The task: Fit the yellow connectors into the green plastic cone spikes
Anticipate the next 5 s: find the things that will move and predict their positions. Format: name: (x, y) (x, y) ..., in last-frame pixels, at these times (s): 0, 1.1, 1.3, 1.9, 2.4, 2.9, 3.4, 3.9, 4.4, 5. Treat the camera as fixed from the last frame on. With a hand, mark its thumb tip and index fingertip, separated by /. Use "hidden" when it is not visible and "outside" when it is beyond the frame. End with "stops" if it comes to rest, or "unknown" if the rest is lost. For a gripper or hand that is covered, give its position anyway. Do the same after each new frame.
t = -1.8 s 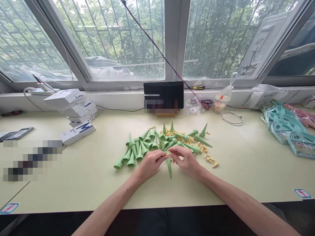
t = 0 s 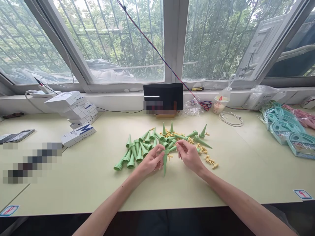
small yellow connector: (170, 157) (164, 156) (164, 155) (166, 154) (166, 155) (166, 155) (164, 153) (165, 154) (166, 156) (166, 157)
left hand: (165, 152)/(165, 153) (163, 152)/(163, 150) (163, 153)/(164, 148) (167, 155)/(167, 152) (168, 156)/(166, 153) (169, 157)/(166, 152) (167, 156)/(164, 153) (168, 157)/(164, 154) (169, 158)/(165, 156) (169, 159)/(165, 157)
right hand: (176, 144)/(176, 148) (176, 147)/(175, 147) (175, 148)/(175, 147) (173, 150)/(173, 150) (174, 148)/(172, 149) (174, 149)/(173, 152) (172, 151)/(174, 152) (170, 154)/(171, 155) (169, 156)/(169, 157) (169, 156)/(169, 159)

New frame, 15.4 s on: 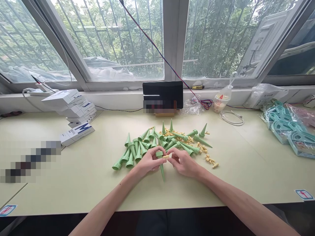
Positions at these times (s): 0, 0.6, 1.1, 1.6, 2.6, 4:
right hand: (169, 159)/(167, 158) (169, 158)/(167, 158) (169, 158)/(168, 160) (169, 158)/(169, 161) (169, 157)/(169, 161) (168, 158)/(170, 166)

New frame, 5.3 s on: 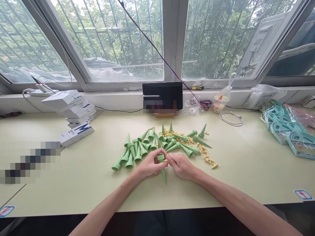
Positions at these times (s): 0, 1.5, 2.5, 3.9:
green plastic cone spike: (163, 169) (161, 160) (168, 160) (210, 134)
left hand: (170, 163)/(166, 159) (166, 151)/(165, 160) (168, 154)/(165, 168) (168, 159)/(159, 168)
right hand: (166, 158)/(171, 167) (170, 154)/(176, 163) (168, 162)/(168, 164) (217, 125)/(217, 130)

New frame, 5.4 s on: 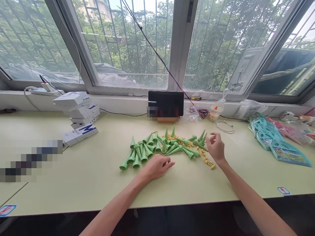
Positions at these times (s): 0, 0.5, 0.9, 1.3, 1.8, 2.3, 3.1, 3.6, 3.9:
green plastic cone spike: (164, 147) (164, 147) (164, 147) (164, 148) (165, 147) (166, 151) (156, 145) stops
left hand: (173, 163)/(166, 169) (172, 164)/(166, 170) (175, 167)/(167, 175) (174, 166)/(168, 173) (167, 155)/(162, 164) (164, 147)/(165, 153) (157, 142)/(158, 149) stops
right hand: (205, 137)/(208, 135) (174, 142)/(173, 144) (165, 147)/(165, 144) (164, 147)/(164, 146) (167, 146)/(166, 147) (169, 145)/(170, 150) (164, 151)/(162, 153) (162, 160)/(156, 160) (161, 160)/(159, 161)

